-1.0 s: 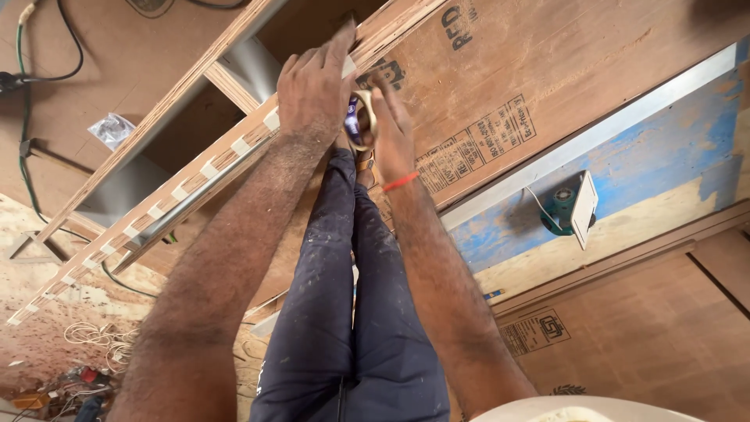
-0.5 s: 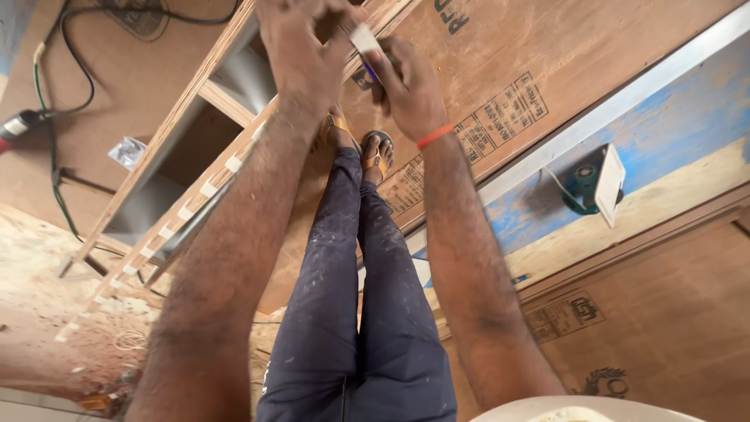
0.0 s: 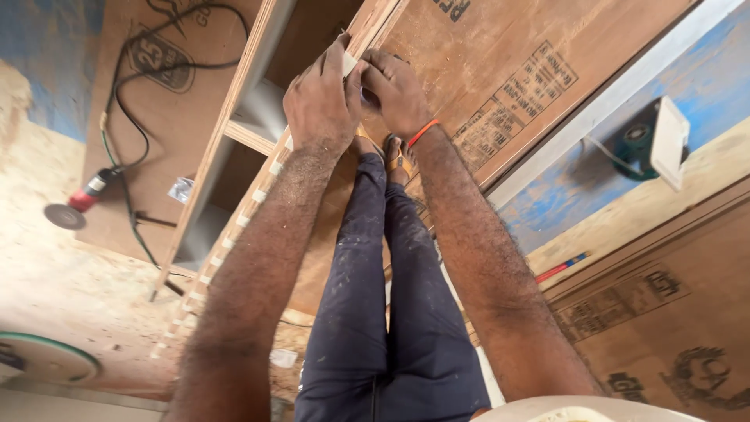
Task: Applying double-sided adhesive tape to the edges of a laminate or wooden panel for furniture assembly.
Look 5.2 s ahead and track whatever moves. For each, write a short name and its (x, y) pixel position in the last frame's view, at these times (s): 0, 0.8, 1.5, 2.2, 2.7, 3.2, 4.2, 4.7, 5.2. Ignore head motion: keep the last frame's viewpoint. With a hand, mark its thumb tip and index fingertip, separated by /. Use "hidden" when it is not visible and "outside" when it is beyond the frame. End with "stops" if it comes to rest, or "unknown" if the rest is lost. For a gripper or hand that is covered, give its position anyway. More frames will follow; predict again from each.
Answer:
roll of cream adhesive tape: (370, 94) (388, 49) (424, 39) outside (439, 11) (421, 36) outside outside outside
left hand: (363, 68)/(343, 37) outside/(357, 4) (422, 11)/outside outside outside outside outside outside outside
right hand: (361, 64)/(353, 71) (381, 31)/(383, 40) (433, 56)/outside outside outside outside/(416, 4) outside outside outside

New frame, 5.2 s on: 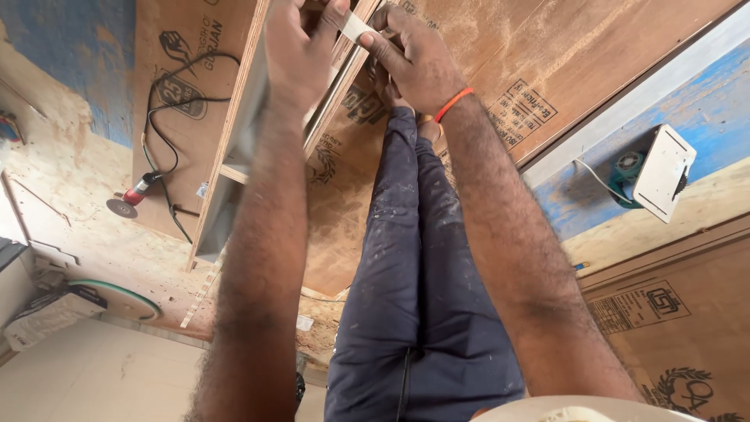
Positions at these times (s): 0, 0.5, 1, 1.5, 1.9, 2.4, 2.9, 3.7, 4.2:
roll of cream adhesive tape: (381, 53) (381, 87) (408, 26) (408, 2) (402, 32) outside outside outside hidden
left hand: outside (370, 27)/outside outside outside outside outside outside outside outside
right hand: (365, 37)/(375, 38) (374, 32)/(368, 47) (399, 17)/outside outside outside/(403, 0) outside outside outside outside

